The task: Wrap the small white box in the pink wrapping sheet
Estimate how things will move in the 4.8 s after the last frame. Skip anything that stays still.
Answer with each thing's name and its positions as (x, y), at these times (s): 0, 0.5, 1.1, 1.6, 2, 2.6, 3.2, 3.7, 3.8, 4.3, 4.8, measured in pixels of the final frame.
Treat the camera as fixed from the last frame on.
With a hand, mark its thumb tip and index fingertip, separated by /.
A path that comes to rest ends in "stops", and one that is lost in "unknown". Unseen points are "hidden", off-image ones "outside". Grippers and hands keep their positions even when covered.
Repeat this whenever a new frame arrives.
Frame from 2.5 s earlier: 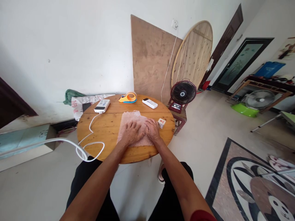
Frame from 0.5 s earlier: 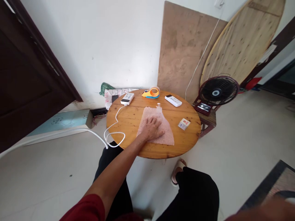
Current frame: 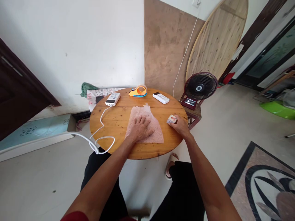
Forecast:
small white box: (172, 120) (142, 122) (151, 119) (148, 122) stops
left hand: (153, 131)/(150, 121) (152, 129)/(150, 119) (139, 125)/(143, 119) (138, 130)/(139, 122) (138, 130)/(139, 122) (137, 130)/(139, 122) (135, 132)/(140, 126) (139, 142)/(141, 138) (140, 143)/(141, 138) (138, 141)/(139, 143) (138, 141)/(139, 143)
right hand: (170, 124)/(173, 116) (141, 124)/(139, 119) (149, 123)/(150, 115) (146, 126)/(147, 117) (145, 128)/(145, 118) (146, 127)/(145, 118) (147, 127)/(146, 118) (148, 127)/(147, 120) (148, 127)/(147, 119) (148, 127)/(147, 118) (150, 122)/(150, 117)

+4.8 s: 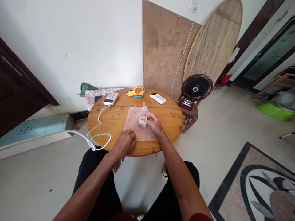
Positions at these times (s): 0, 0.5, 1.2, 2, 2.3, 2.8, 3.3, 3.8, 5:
pink wrapping sheet: (140, 125) (140, 125) (141, 121) (144, 117) (143, 117) (143, 117) (143, 119) (144, 119) (141, 117)
left hand: (134, 139)/(135, 140) (134, 139)/(136, 141) (134, 130)/(135, 132) (140, 116)/(139, 111) (142, 118)/(143, 117) (140, 118)/(140, 119) (140, 120)/(140, 121) (140, 120)/(140, 118) (140, 120)/(141, 119)
right hand: (145, 120)/(146, 115) (147, 120)/(147, 115) (153, 114)/(151, 113) (149, 118)/(149, 117) (149, 118)/(149, 117) (149, 119)/(150, 115) (149, 120)/(149, 118) (150, 119)/(151, 117) (143, 122)/(142, 122)

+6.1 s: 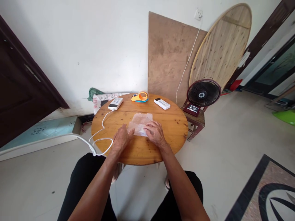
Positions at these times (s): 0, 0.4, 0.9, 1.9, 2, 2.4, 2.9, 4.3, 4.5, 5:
pink wrapping sheet: (140, 124) (140, 124) (144, 122) (145, 122) (145, 122) (148, 123) (147, 124) (147, 122) stops
left hand: (133, 130)/(126, 125) (133, 130)/(132, 131) (141, 126)/(140, 128) (143, 132)/(146, 130) (143, 132)/(148, 129) (143, 133)/(148, 129) (143, 133)/(147, 130) (143, 133)/(145, 133) (142, 133)/(146, 133) (143, 134)/(148, 132)
right hand: (145, 130)/(143, 129) (147, 131)/(141, 128) (146, 131)/(142, 130) (151, 128)/(146, 122) (151, 129)/(146, 123) (155, 128)/(153, 125) (156, 131)/(157, 129) (152, 125)/(155, 121) (151, 125)/(154, 121) (150, 125)/(152, 121)

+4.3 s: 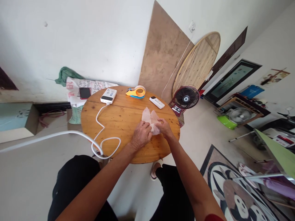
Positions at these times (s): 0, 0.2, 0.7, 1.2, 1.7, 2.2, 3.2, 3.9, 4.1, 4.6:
left hand: (149, 132)/(151, 132) (149, 132)/(152, 131) (149, 132)/(153, 130) (149, 131)/(152, 128) (148, 132)/(152, 129) (147, 130)/(152, 129) (146, 131)/(151, 129) (152, 126)/(149, 130) (151, 127)/(149, 130) (149, 127)/(148, 128)
right hand: (156, 124)/(157, 120) (155, 124)/(156, 119) (155, 123)/(155, 119) (152, 121)/(152, 115) (153, 121)/(150, 115) (154, 126)/(150, 117) (152, 125)/(147, 119) (156, 124)/(148, 121) (158, 121)/(152, 116) (151, 115)/(154, 116)

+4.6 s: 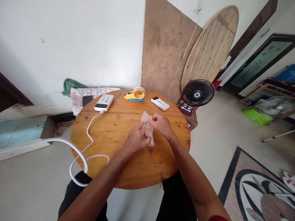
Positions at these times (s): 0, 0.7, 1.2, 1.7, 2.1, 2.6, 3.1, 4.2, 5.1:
pink wrapping sheet: (147, 128) (147, 129) (147, 128) (148, 128) (148, 128) (148, 128) (148, 127) (148, 133) (147, 140)
left hand: (148, 138)/(146, 138) (147, 137)/(146, 138) (148, 137)/(147, 139) (148, 136)/(147, 139) (148, 137)/(147, 139) (148, 137)/(151, 133) (148, 137)/(150, 135) (147, 137)/(142, 123) (146, 140)/(146, 139)
right hand: (149, 121)/(153, 122) (150, 117)/(148, 119) (150, 119)/(148, 118) (148, 119)/(151, 118) (147, 120)/(149, 122) (147, 120)/(149, 122) (149, 117)/(150, 119) (151, 131)/(151, 130) (150, 143)/(148, 140)

